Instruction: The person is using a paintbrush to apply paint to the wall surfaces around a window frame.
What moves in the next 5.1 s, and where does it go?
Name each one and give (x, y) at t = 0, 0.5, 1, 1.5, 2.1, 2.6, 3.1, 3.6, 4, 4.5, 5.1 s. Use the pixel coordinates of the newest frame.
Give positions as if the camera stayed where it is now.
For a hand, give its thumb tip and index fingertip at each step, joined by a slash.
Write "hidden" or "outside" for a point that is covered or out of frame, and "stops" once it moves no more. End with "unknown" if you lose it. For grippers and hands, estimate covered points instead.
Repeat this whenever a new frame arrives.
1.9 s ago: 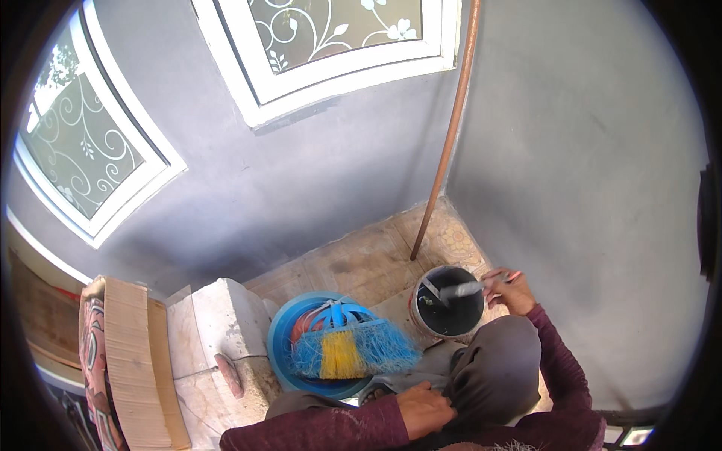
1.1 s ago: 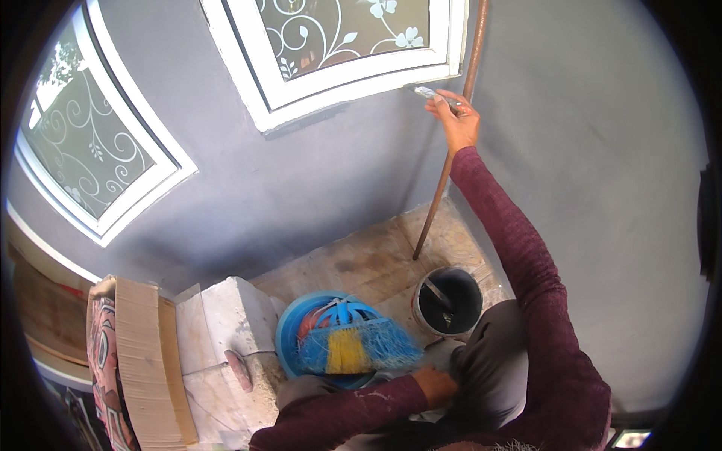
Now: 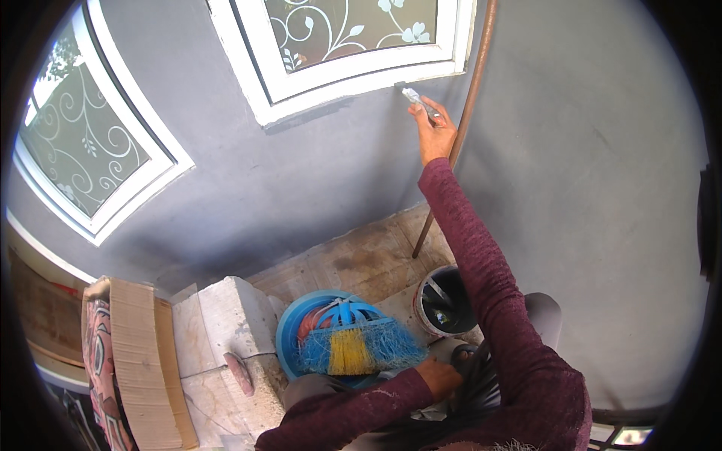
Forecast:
small paintbrush: (416, 99) (416, 95) (412, 90) (400, 91) (387, 95) (373, 98) (361, 100) (393, 93) (411, 90) (386, 93) (426, 85)
right hand: (418, 107)/(421, 99) (415, 97)/(418, 93) (411, 91)/(414, 89) (402, 93)/(405, 90) (388, 96)/(392, 92) (375, 99)/(378, 94) (366, 101)/(367, 97) (397, 93)/(398, 90) (413, 89)/(413, 88) (394, 92)/(393, 91) (429, 83)/(428, 83)

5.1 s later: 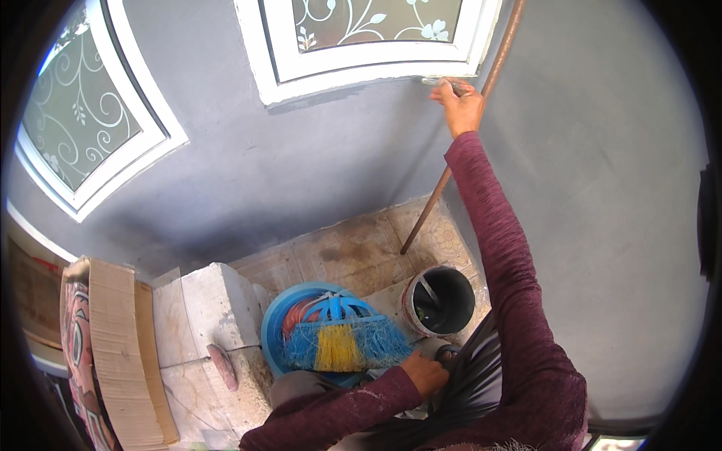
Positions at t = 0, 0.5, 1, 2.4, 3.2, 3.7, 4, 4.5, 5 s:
small paintbrush: (438, 82) (443, 81) (447, 83) (385, 257) (346, 277) (347, 280) (366, 272) (370, 284) (373, 287)
long brown pole: (486, 94) (486, 94) (486, 94) (486, 94) (471, 123) (553, 152) (630, 251) (619, 380) (493, 310)
left hand: (432, 383)/(433, 380) (430, 382)/(431, 379) (429, 382)/(432, 378) (392, 275)/(410, 254) (367, 284)/(380, 277) (373, 291)/(386, 281) (387, 284)/(400, 276) (390, 299)/(406, 291) (395, 301)/(410, 296)
right hand: (441, 81)/(440, 81) (447, 80)/(448, 80) (452, 82)/(450, 83) (404, 301)/(392, 253) (475, 121)/(482, 114) (550, 152)/(550, 149) (624, 245)/(624, 235) (623, 390)/(619, 390) (571, 405)/(560, 410)

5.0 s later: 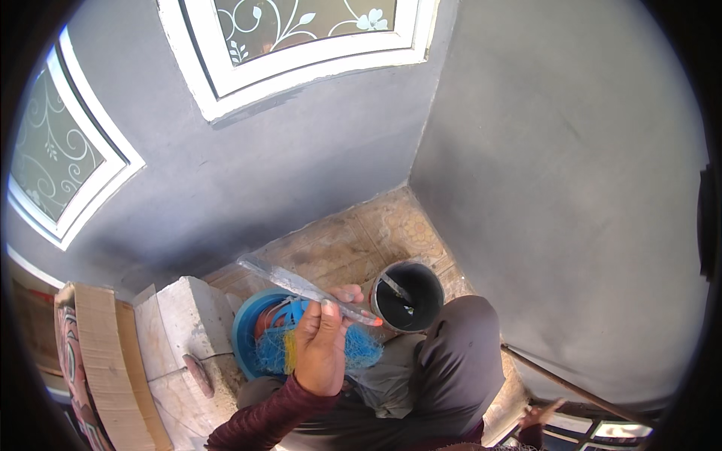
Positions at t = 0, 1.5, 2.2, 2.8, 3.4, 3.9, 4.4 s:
small paintbrush: (308, 291) (417, 270) (400, 304) (409, 294) (461, 235) (458, 75) (453, 78)
left hand: (331, 303)/(349, 298) (449, 440)/(444, 430) (435, 445)/(431, 431) (433, 443)/(433, 425) (425, 422)/(428, 407) (433, 407)/(435, 392) (424, 408)/(429, 389)
right hand: (566, 393)/(556, 398) (433, 255)/(436, 258) (401, 306)/(405, 302) (417, 292)/(414, 289) (493, 235)/(482, 236) (472, 77)/(471, 75) (466, 79)/(464, 79)

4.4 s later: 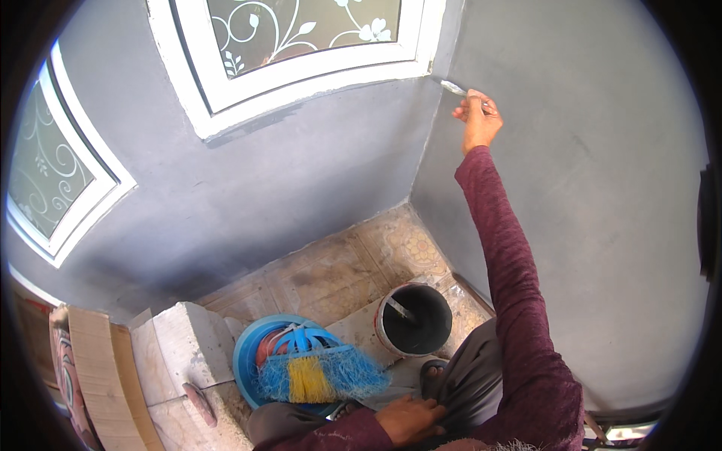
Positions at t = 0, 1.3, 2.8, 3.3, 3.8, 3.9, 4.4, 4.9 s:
small paintbrush: (458, 91) (445, 87) (441, 80) (435, 72) (427, 70) (426, 71) (414, 71) (396, 71)
left hand: (435, 432)/(438, 412) (436, 430)/(432, 412) (429, 418)/(425, 406) (434, 435)/(438, 412) (437, 435)/(438, 414) (443, 434)/(441, 415) (441, 438)/(443, 418) (440, 441)/(444, 423)
right hand: (471, 92)/(469, 92) (455, 86)/(454, 88) (451, 76)/(452, 81) (443, 62)/(448, 71) (433, 60)/(438, 68) (432, 61)/(437, 70) (418, 59)/(425, 70) (401, 58)/(409, 71)

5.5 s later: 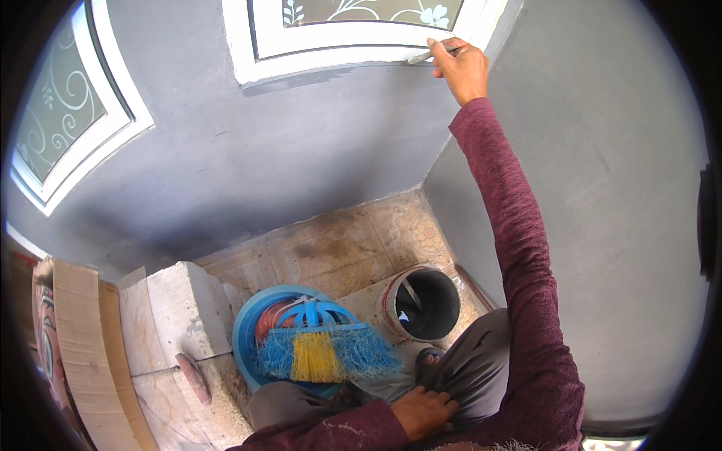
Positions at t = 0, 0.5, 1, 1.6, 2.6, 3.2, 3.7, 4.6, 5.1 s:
small paintbrush: (425, 55) (386, 54) (492, 85) (486, 79) (477, 78) (469, 76) (481, 75) stops
left hand: (445, 430)/(449, 412) (444, 428)/(449, 409) (433, 424)/(438, 407) (424, 418)/(427, 399) (429, 415)/(431, 397) (430, 415)/(433, 397) (429, 415)/(433, 396) (429, 418)/(429, 402) (428, 416)/(428, 401)
right hand: (431, 43)/(436, 59) (389, 42)/(396, 55) (500, 82)/(498, 87) (494, 80)/(491, 82) (484, 79)/(484, 81) (479, 75)/(477, 79) (491, 71)/(487, 78) (492, 63)/(488, 77) (494, 69)/(491, 76)

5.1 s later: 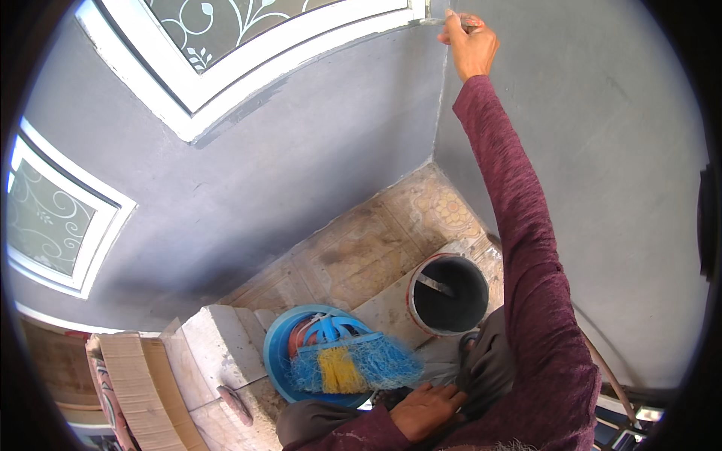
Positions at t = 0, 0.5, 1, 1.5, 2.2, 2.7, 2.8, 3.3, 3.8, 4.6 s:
small paintbrush: (435, 21) (432, 19) (422, 13) (412, 17) (381, 19) (429, 26) (451, 26) (417, 50) (460, 37) (457, 21)
right hand: (447, 12)/(449, 21) (439, 9)/(445, 25) outside/(436, 12) outside/(429, 20) outside/(400, 16) (442, 19)/(442, 22) (469, 24)/(465, 26) (422, 64)/(418, 50) (462, 45)/(457, 36) (470, 15)/(466, 19)

